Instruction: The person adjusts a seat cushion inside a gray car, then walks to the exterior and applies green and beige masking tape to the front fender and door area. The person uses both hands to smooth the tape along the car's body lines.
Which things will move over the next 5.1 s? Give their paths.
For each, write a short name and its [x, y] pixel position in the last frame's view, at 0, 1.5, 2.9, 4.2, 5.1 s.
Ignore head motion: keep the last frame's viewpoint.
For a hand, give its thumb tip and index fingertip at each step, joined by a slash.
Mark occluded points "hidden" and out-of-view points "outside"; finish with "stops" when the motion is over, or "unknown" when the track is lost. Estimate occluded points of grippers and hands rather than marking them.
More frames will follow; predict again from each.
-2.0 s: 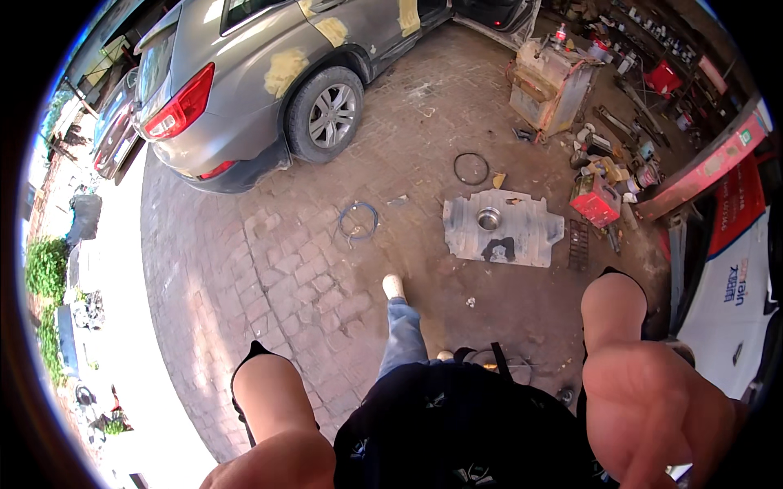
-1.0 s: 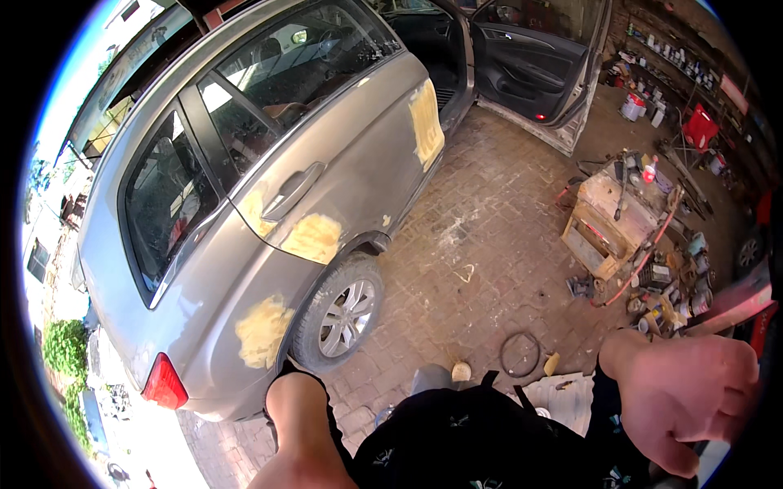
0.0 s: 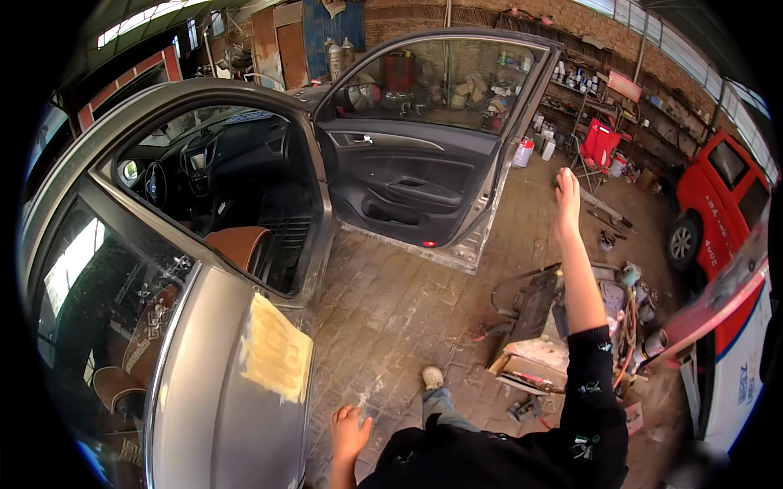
gray car's front passenger door: [422, 156] [315, 203] [251, 228] [381, 172] [409, 199]
left hand: [369, 422]/[357, 411] [384, 443]/[371, 438] [379, 406]/[369, 404] [433, 232]/[413, 182] [287, 266]/[284, 262]
right hand: [568, 173]/[562, 171] [304, 198]/[301, 182] [248, 281]/[255, 261] [460, 210]/[463, 209] [439, 307]/[443, 312]

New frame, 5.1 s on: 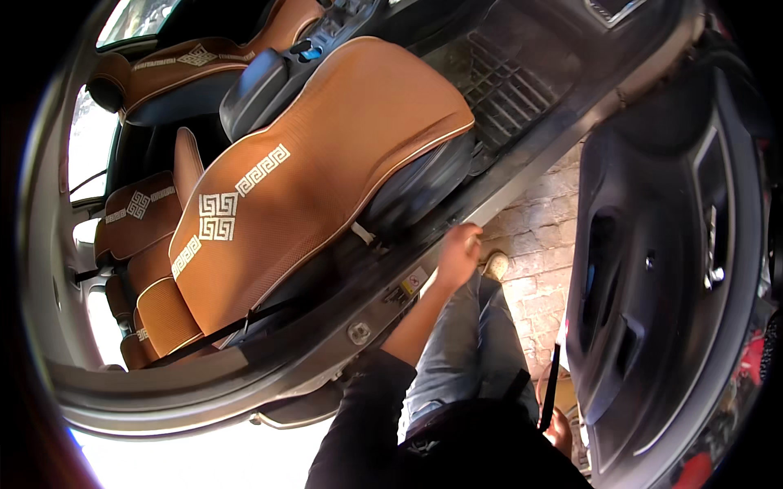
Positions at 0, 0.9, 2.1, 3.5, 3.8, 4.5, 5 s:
front passenger seat with brown cover: [312, 183] [312, 183] [312, 183] [311, 186] [305, 186] [300, 189] [268, 205]
left hand: [476, 244]/[477, 231] [307, 194]/[287, 181] [299, 197]/[282, 183] [249, 203]/[231, 198] [244, 219]/[223, 221] [244, 214]/[223, 216] [319, 168]/[297, 156]
right hand: [551, 405]/[546, 412] [481, 125]/[468, 132] [460, 100]/[452, 115] [369, 257]/[372, 257] [370, 257]/[375, 264] [361, 258]/[368, 273] [368, 261]/[362, 268]

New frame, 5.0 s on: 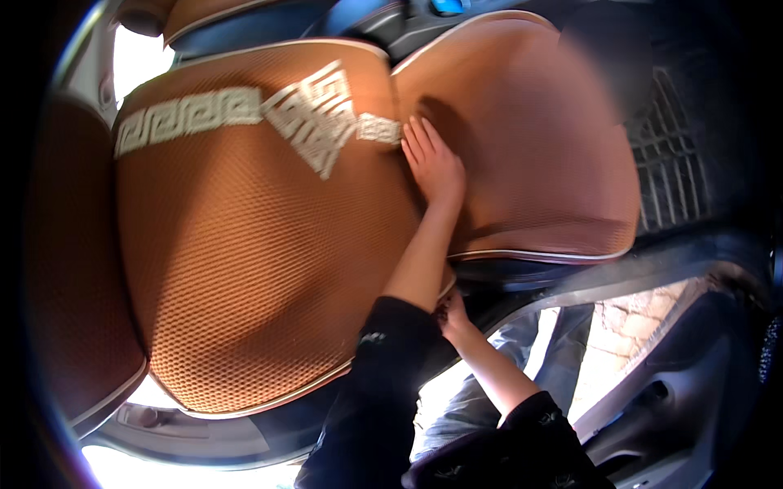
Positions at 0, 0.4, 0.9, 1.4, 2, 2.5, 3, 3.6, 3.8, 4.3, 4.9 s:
gray car's front passenger door: [688, 394] [688, 394] [688, 394] [688, 394] [688, 394] [688, 394] [688, 394] outside hidden outside [637, 414]
front passenger seat with brown cover: [355, 196] [380, 196] [388, 163] [376, 153] outside stops
left hand: [442, 152]/[420, 122] [415, 146]/[409, 131] [399, 116]/[389, 75] [376, 121]/[368, 71] [519, 201]/[498, 165] [534, 184]/[504, 166] [527, 418]/[525, 412] [407, 390]/[412, 384] [405, 415]/[409, 409] outside unknown
right hand: [445, 282]/[433, 282] [446, 283]/[442, 286] [479, 289]/[454, 305] [510, 288]/[488, 299] [599, 342]/[592, 340] [584, 432]/[578, 428] [530, 482]/[528, 478] outside outside outside [466, 480]/[478, 471]

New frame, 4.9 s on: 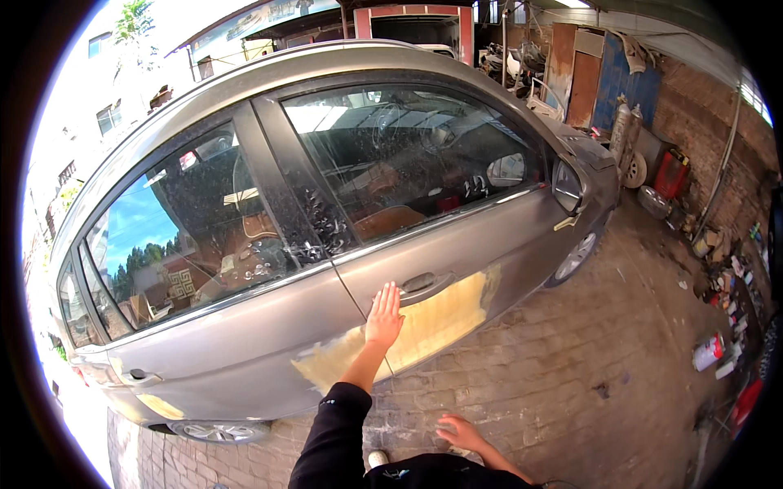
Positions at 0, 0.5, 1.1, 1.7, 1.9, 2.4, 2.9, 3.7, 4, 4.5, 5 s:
gray car's front passenger door: [466, 260] [421, 257] [421, 257] hidden hidden hidden hidden hidden hidden hidden hidden
right hand: [438, 432]/[441, 421] [522, 413]/[527, 409] [580, 357]/[577, 354] [642, 338]/[635, 330] [656, 332]/[651, 323] [665, 314]/[662, 304] [660, 260]/[655, 253] [663, 232]/[658, 227] [661, 213]/[651, 215] [646, 185]/[638, 187] [614, 162]/[612, 164]

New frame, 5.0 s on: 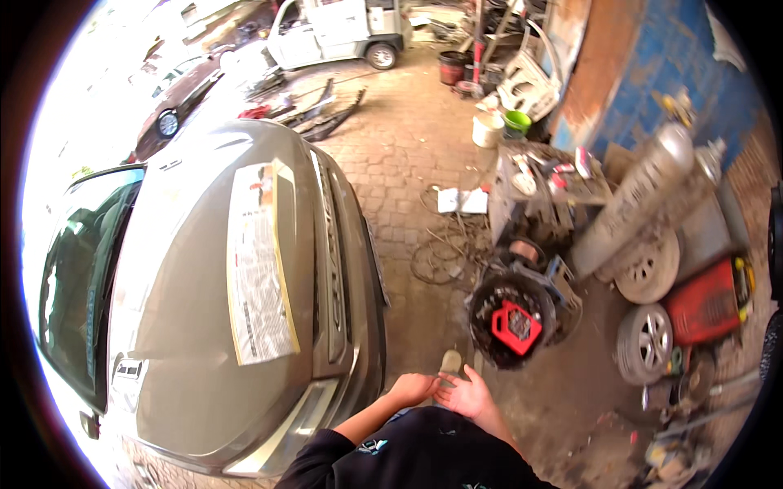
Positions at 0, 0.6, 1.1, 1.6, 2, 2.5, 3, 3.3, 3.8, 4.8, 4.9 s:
left hand: [440, 380]/[431, 384] [362, 248]/[359, 253] [338, 171]/[336, 170] [324, 129]/[318, 132] [310, 130]/[306, 135] [262, 132]/[258, 137] [242, 173]/[245, 176] [208, 194]/[211, 197] [167, 196]/[168, 199] [157, 174]/[158, 176] [160, 160]/[161, 161]
right hand: [467, 366]/[440, 375] [460, 206]/[455, 210] [409, 145]/[405, 149] [355, 92]/[356, 93] [325, 106]/[325, 109] [293, 106]/[296, 106] [226, 129]/[227, 131] [225, 145]/[228, 147] [217, 160]/[220, 160] [202, 145]/[203, 147] [201, 143]/[201, 145]

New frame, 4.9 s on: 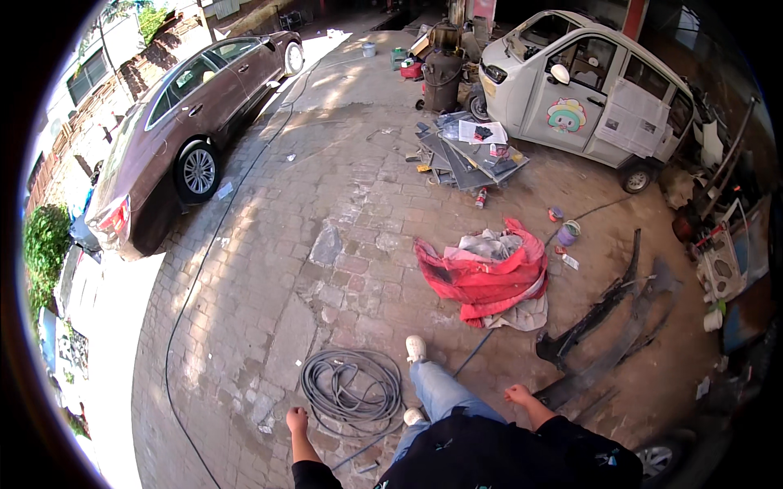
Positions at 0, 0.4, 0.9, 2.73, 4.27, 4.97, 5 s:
left hand: [300, 408]/[303, 408] [331, 325]/[334, 329] [317, 298]/[321, 302] [369, 76]/[369, 78] [382, 57]/[383, 60] [385, 47]/[386, 48] [385, 46]/[387, 48]
right hand: [502, 389]/[502, 394] [463, 312]/[463, 318] [420, 216]/[421, 220] [419, 97]/[418, 98] [401, 63]/[403, 64] [396, 58]/[397, 57] [396, 56]/[396, 56]

